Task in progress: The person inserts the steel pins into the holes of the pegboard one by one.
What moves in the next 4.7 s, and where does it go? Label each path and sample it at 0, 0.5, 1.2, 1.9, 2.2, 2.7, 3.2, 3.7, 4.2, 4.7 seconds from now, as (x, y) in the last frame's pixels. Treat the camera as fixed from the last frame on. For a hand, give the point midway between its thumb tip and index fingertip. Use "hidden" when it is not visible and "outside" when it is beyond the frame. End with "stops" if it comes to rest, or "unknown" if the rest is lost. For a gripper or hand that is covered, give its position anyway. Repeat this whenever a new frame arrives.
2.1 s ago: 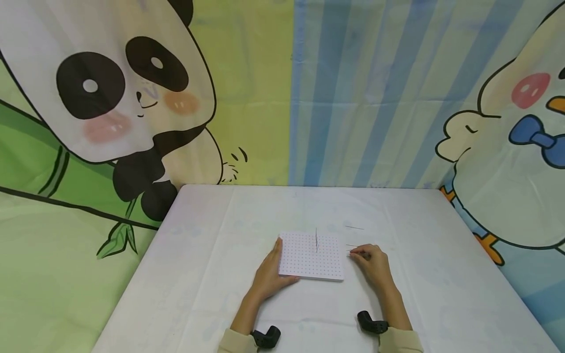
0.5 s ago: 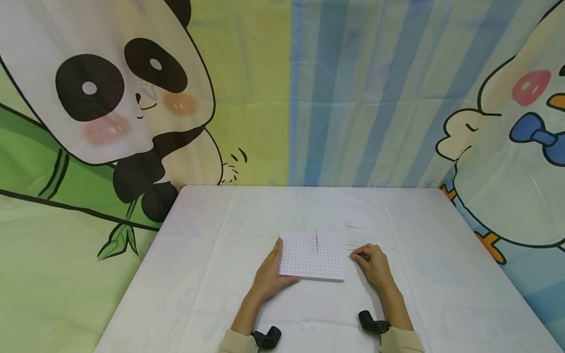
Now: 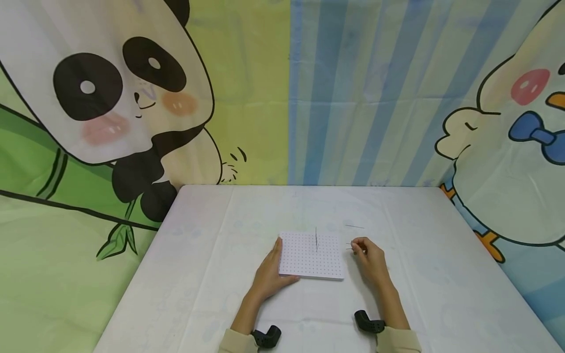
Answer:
thin steel pin: (351, 243) (332, 249) (320, 250) stops
right hand: (351, 245) (332, 246) (318, 250) (316, 251) (316, 252) (316, 254) (335, 242) (352, 242) stops

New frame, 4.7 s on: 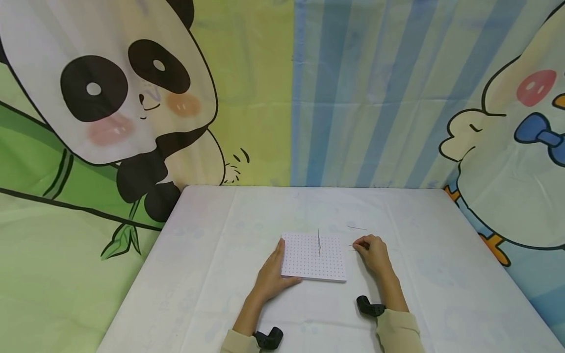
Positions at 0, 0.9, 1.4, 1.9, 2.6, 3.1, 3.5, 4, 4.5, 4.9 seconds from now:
thin steel pin: (354, 245) (343, 245) (323, 254) stops
right hand: (354, 247) (341, 243) (323, 252) (319, 256) (319, 256) (325, 257) (344, 245) (354, 249) stops

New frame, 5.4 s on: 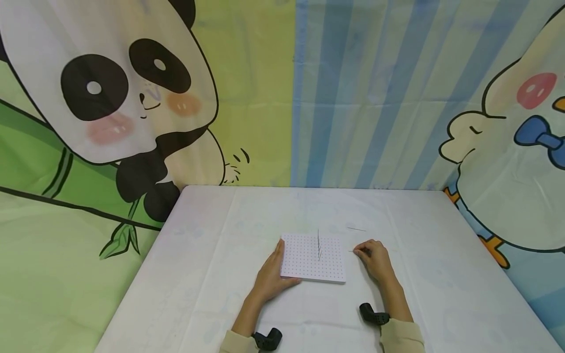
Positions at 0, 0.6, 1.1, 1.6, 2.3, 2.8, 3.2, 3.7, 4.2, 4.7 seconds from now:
thin steel pin: (355, 251) (345, 249) (323, 259) stops
right hand: (354, 252) (343, 248) (323, 259) (318, 261) (318, 262) (326, 258) (346, 238) (354, 228) stops

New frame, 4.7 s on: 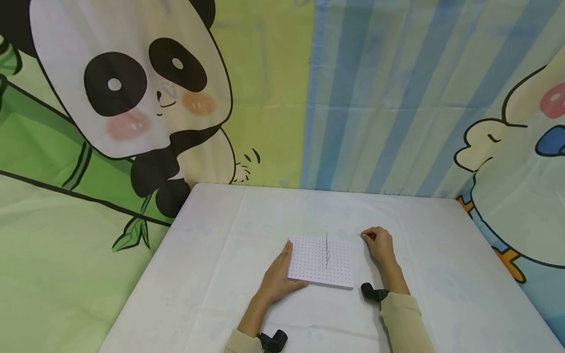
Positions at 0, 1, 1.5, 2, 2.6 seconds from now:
thin steel pin: (363, 234) (336, 263) (330, 265) stops
right hand: (362, 236) (336, 262) (328, 265) stops

